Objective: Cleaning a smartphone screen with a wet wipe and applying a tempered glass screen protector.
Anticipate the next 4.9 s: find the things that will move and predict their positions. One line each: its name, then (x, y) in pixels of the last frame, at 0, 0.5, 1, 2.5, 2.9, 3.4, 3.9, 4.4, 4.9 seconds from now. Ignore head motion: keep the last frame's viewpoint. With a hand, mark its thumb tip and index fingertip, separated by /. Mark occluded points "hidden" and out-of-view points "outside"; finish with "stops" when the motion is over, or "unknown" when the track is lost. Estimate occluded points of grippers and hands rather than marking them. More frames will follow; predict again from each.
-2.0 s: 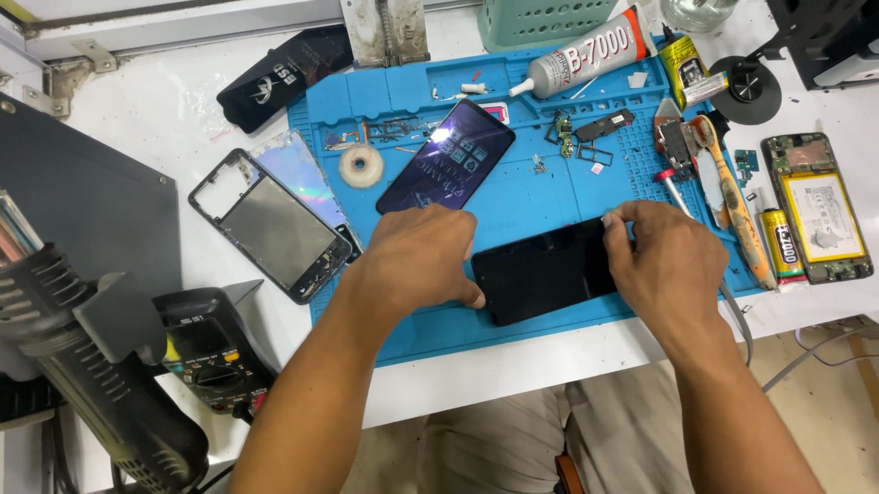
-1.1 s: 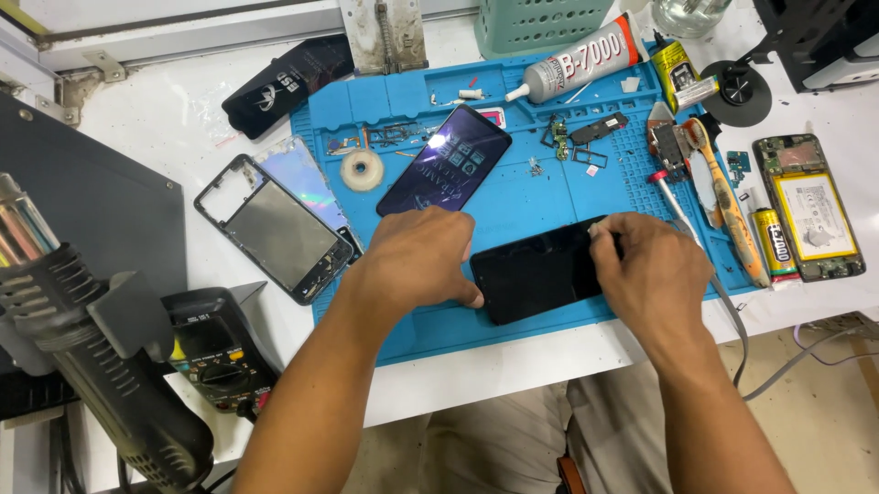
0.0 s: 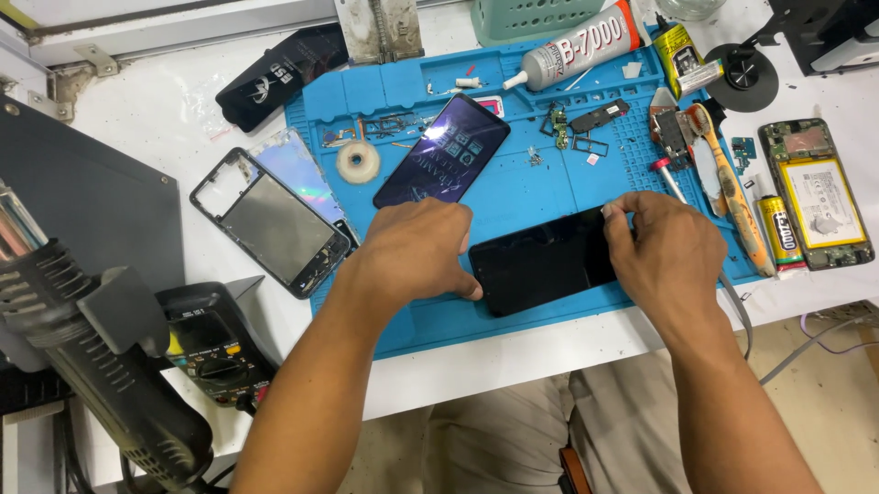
small white wipe: (606, 210) (605, 211) (605, 211) hidden (619, 228) (610, 233) (601, 240) (539, 268) (547, 269)
left hand: (477, 299)/(453, 257) (467, 279)/(447, 259) (471, 286)/(449, 258) (472, 286)/(448, 259) (477, 300)/(453, 256) (470, 283)/(448, 259) (469, 285)/(451, 259) stops
right hand: (616, 210)/(616, 215) (486, 259)/(492, 263) (615, 220)/(614, 218) (513, 260)/(518, 261) (626, 231)/(627, 232) (509, 266)/(514, 266) (609, 242)/(610, 242) (545, 267)/(546, 265) (552, 265)/(557, 266)

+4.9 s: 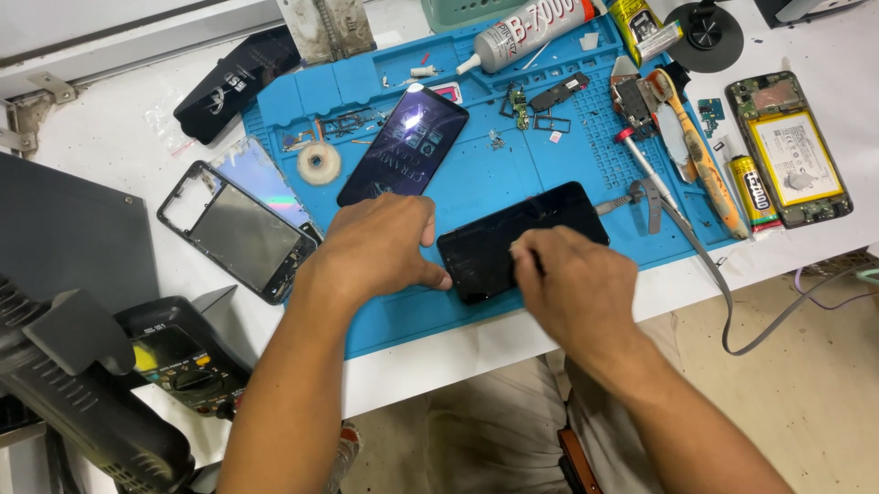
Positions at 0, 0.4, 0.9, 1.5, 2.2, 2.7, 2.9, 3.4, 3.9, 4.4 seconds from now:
small white wipe: (515, 251) (584, 226) (573, 227) (560, 229) (518, 245) (547, 233) (559, 229) (587, 218) (586, 221) (586, 225)
right hand: (519, 246)/(525, 247) (590, 228)/(590, 230) (467, 285)/(474, 289) (563, 232)/(566, 228) (520, 245)/(525, 247) (452, 273)/(461, 280) (482, 254)/(491, 258) (597, 221)/(594, 225) (460, 286)/(466, 287) (590, 230)/(593, 230)

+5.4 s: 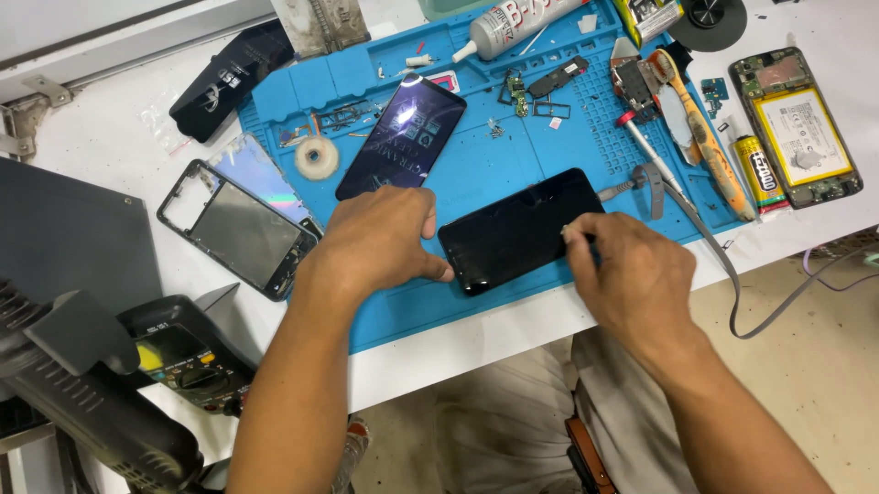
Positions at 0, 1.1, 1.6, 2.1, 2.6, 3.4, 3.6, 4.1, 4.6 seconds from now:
small white wipe: (566, 232) (546, 250) (540, 254) (515, 253) (522, 239) (522, 259) stops
black-edged clear screen protector: (401, 140) (408, 137) (419, 139) (447, 170) (445, 158) (465, 184) (490, 232) (546, 140) (528, 142)
left hand: (440, 271)/(422, 240) (413, 191)/(353, 127) (394, 131)/(401, 131) (431, 142)/(419, 169) (421, 136)/(410, 161) (448, 160)/(434, 181) (482, 194)/(466, 207) (457, 162)/(455, 177) (448, 167)/(462, 163)
right hand: (569, 234)/(572, 233) (555, 252)/(555, 249) (556, 253)/(559, 233) (527, 247)/(490, 141) (529, 244)/(527, 232) (557, 244)/(553, 206) (524, 276)/(501, 180) (569, 206)/(560, 95) (569, 214)/(548, 104)

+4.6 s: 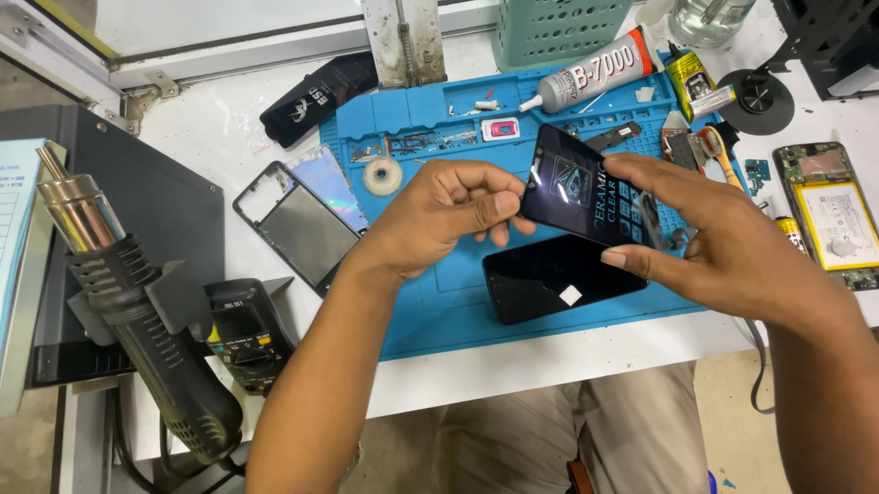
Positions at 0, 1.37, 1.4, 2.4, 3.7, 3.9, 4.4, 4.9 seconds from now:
black-edged clear screen protector: (588, 192) (570, 213) (570, 213) (555, 235) (549, 241) (550, 239) (554, 245) (567, 248)
printed protector backing film: hidden (566, 217) (566, 217) (575, 240) (580, 247) (581, 247) (592, 256) (601, 255)
left hand: (516, 203)/(527, 202) (538, 210)/(534, 222) (538, 211)/(534, 222) (548, 234)/(549, 243) (537, 227)/(537, 252) (531, 236)/(534, 251) stops
right hand: (616, 261)/(610, 163) (599, 277)/(580, 187) (598, 278)/(579, 188) (587, 294)/(555, 202) (578, 302)/(562, 201) (578, 305)/(566, 199) (572, 306)/(579, 193) (596, 314)/(572, 184)

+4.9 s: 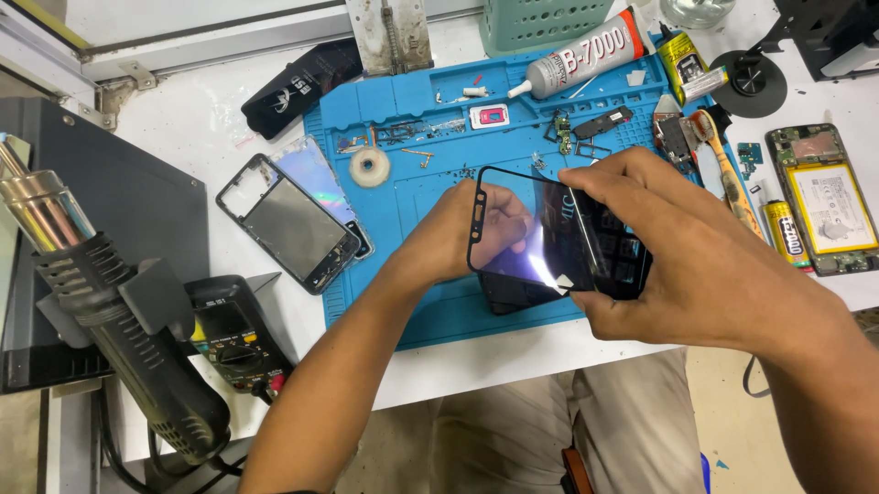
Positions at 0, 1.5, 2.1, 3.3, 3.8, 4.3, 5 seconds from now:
black-edged clear screen protector: (559, 236) (573, 259) (598, 344) (585, 385) (584, 355) (640, 295) (666, 313)
printed protector backing film: (593, 243) (610, 263) (636, 338) (621, 404) outside outside (332, 87)
left hand: (520, 226)/(527, 245) (513, 248)/(526, 267) (587, 336)/(582, 358) (666, 455)/(661, 461) outside outside (312, 164)/(315, 157)
right hand: (588, 303)/(562, 170) (600, 321)/(592, 201) (636, 431)/(607, 270) (629, 479)/(588, 326) (640, 451)/(591, 309) (664, 386)/(656, 240) (702, 390)/(669, 254)

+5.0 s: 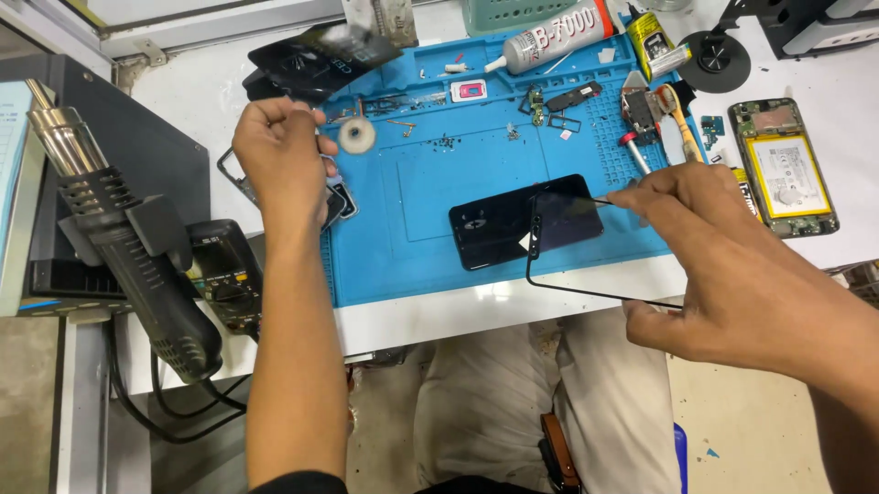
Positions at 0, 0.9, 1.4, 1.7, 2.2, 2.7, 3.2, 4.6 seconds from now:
black-edged clear screen protector: (611, 250) (569, 209) (564, 198) (550, 198) (518, 136) (502, 133) (498, 113) (497, 124)
printed protector backing film: (324, 59) (367, 92) stops
left hand: (302, 121)/(304, 114) (551, 272)/(554, 152) (540, 251)/(539, 168) (524, 247)/(523, 169) (494, 195)/(469, 118) (488, 189)/(453, 122) (477, 174)/(442, 105) (478, 183)/(447, 111)
right hand: (641, 318)/(613, 197) (590, 277)/(564, 158) (584, 263)/(564, 137) (568, 256)/(554, 147) (544, 249)/(536, 236) (527, 239)/(526, 236) (478, 215)/(491, 223) (475, 204)/(474, 208)

